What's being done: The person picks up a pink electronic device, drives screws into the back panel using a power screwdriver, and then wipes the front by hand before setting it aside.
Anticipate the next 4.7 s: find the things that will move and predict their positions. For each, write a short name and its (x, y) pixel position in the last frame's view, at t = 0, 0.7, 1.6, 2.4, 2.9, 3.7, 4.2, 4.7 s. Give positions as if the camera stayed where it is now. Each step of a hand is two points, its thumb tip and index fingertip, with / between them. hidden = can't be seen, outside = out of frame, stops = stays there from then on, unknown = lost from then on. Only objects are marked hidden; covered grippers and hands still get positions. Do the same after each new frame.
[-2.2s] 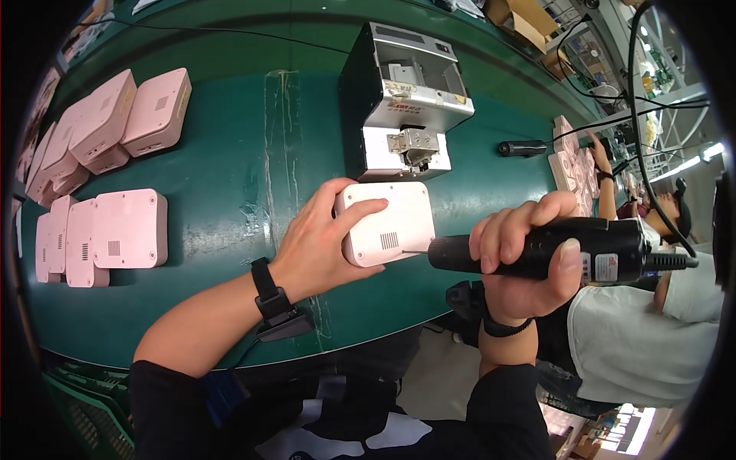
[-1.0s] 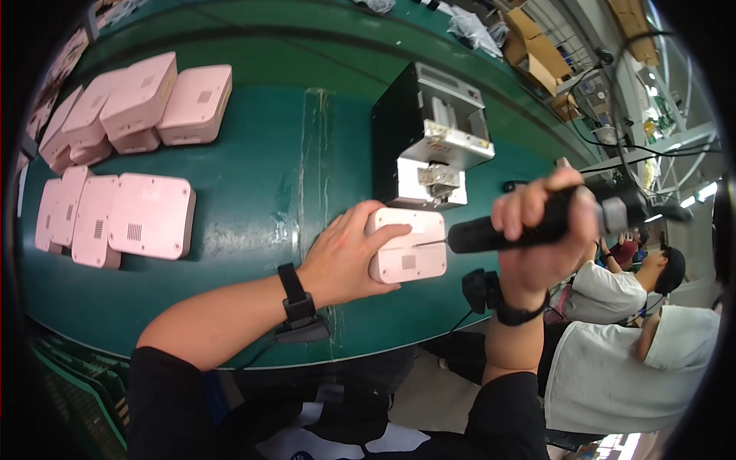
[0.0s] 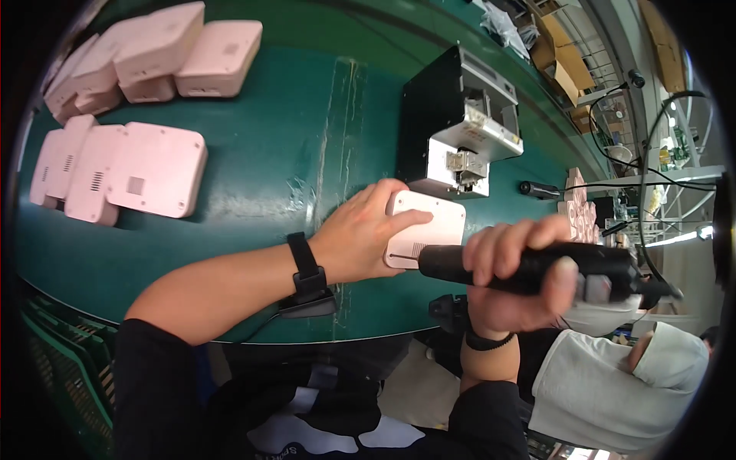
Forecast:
black power screwdriver: (535, 269) (547, 268) (541, 275) (542, 282) (544, 288) (575, 169) (582, 216) (563, 216)
pink electronic device: (424, 231) (407, 219) (553, 112) stops
pink electronic device: (156, 169) (156, 169) (161, 173) (296, 207) (416, 263) (428, 255) stops
left hand: (406, 264)/(428, 218) (304, 205)/(337, 243) (210, 210)/(193, 144) (283, 257)/(302, 174) (369, 300)/(417, 255) (378, 284)/(421, 236) stops
right hand: (582, 275)/(543, 238) (557, 251)/(552, 246) (563, 268)/(553, 260) (560, 273)/(554, 264) (556, 273)/(552, 264) (594, 136)/(572, 137) (594, 187)/(575, 184) (575, 186)/(554, 186)

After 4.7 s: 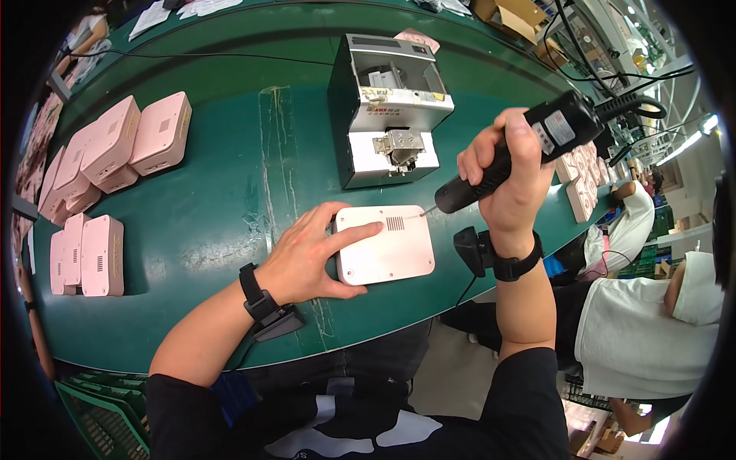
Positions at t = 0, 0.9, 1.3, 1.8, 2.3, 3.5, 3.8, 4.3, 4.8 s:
black power screwdriver: (517, 153) (528, 103) (496, 103) (455, 112) (477, 112) (396, 124) (402, 131) (499, 82) (549, 179)
pink electronic device: (384, 244) (378, 230) (374, 228) (373, 228) (373, 231) (366, 236) (367, 238) (368, 218) (369, 217)
left hand: (355, 286)/(379, 225) (356, 274)/(373, 211) (357, 272)/(374, 211) (359, 275)/(377, 214) (359, 276)/(377, 215) (360, 281)/(381, 221) (361, 281)/(383, 222) (356, 264)/(368, 202) (351, 263)/(366, 201)
right hand: (516, 113)/(496, 123) (531, 54)/(508, 65) (498, 50)/(470, 66) (435, 72)/(425, 90) (475, 63)/(454, 80) (344, 129)/(347, 118) (370, 115)/(367, 112) (503, 43)/(479, 55) (575, 141)/(533, 129)

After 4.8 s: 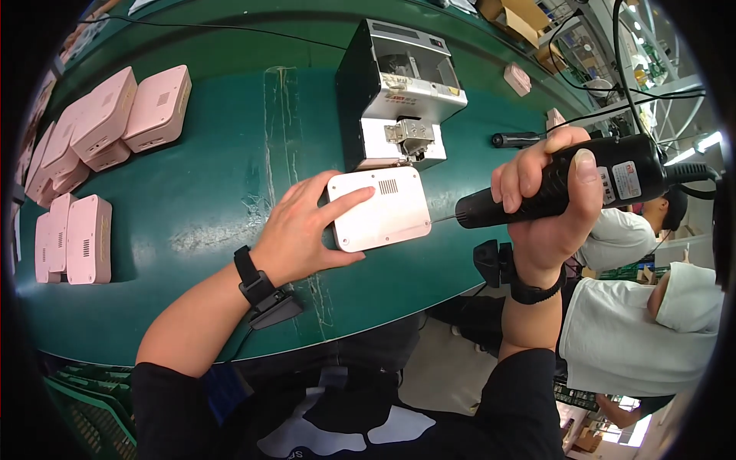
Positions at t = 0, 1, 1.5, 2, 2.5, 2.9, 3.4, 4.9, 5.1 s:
black power screwdriver: (561, 186) (551, 122) (539, 195) (499, 231) (547, 132) (516, 165) (408, 270) (433, 329) (490, 272)
pink electronic device: (378, 208) (383, 210) (375, 207) (373, 212) (375, 210) (368, 210) (375, 209) (380, 207) (383, 241)
left hand: (351, 254)/(372, 192) (356, 257)/(372, 193) (357, 253)/(373, 188) (356, 255)/(375, 192) (358, 255)/(375, 192) (357, 253)/(371, 189) (364, 250)/(374, 191) (356, 258)/(375, 196) (361, 277)/(381, 216)
right hand: (588, 155)/(550, 139) (571, 82)/(535, 71) (575, 165)/(524, 143) (490, 237)/(472, 191) (576, 104)/(541, 90) (567, 125)/(515, 109) (435, 320)/(424, 192) (370, 365)/(401, 299) (457, 297)/(453, 238)

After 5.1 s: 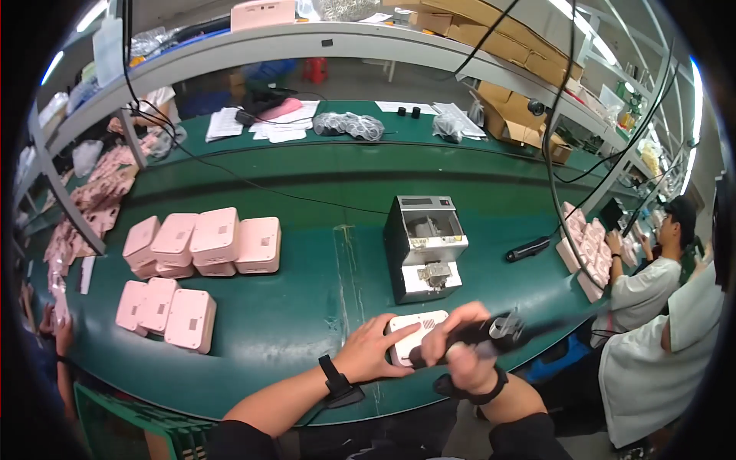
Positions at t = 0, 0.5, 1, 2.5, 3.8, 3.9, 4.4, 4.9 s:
black power screwdriver: (469, 340) (513, 389) (551, 364) (497, 257) (458, 261) (462, 262) (451, 273) (503, 294)
pink electronic device: (416, 337) (443, 382) (433, 349) (450, 192) stops
left hand: (407, 370)/(419, 326) (401, 413)/(417, 371) (376, 396)/(374, 354) (494, 431)/(491, 448) (469, 423)/(469, 423) (463, 424)/(465, 426) (467, 427)/(467, 426) (357, 381)/(353, 357)
right hand: (447, 353)/(450, 327) (529, 398)/(511, 377) (560, 375)/(547, 351) (488, 246)/(489, 255) (449, 262)/(461, 260) (450, 262)/(462, 260) (440, 276)/(457, 268) (491, 282)/(495, 282)

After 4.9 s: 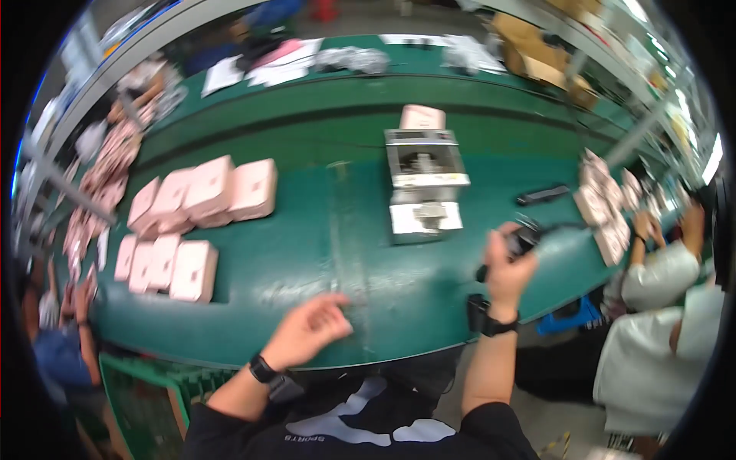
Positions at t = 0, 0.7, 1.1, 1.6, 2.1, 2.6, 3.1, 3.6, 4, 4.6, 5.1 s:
black power screwdriver: (508, 250) (504, 265) (504, 265) (511, 210) (498, 201) (500, 223) (497, 225) (485, 193) (481, 214) (474, 218) (482, 204)
pink electronic device: (193, 270) (269, 274) (414, 290) (412, 283) stops
left hand: (344, 329)/(344, 303) (274, 307)/(270, 277) (393, 322)/(418, 292) (396, 318)/(407, 270) (397, 315)/(407, 268) (398, 317)/(406, 270) (399, 316)/(407, 270) (398, 316)/(409, 275) stops
right hand: (496, 234)/(502, 234) (486, 248)/(498, 242) (487, 251)/(498, 245) (512, 178)/(501, 181) (490, 169)/(484, 173) (496, 198)/(491, 199) (495, 202)/(491, 202) (477, 161)/(472, 166) (471, 190)/(464, 188) (475, 194)/(468, 192) (477, 172)/(469, 172)

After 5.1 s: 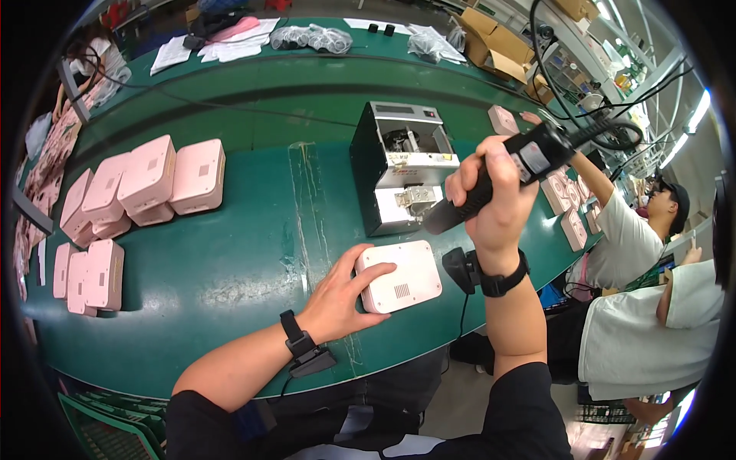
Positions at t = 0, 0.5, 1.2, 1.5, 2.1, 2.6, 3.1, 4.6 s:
black power screwdriver: (499, 179) (462, 211) (518, 184) (501, 158) (515, 185) (534, 239) hidden (502, 176)
pink electronic device: (397, 278) (396, 279) (394, 270) stops
right hand: (497, 143)/(482, 144) (454, 193)/(438, 181) (510, 153)/(500, 150) (498, 129)/(488, 138) (516, 152)/(498, 156) (556, 216)/(529, 207) unknown

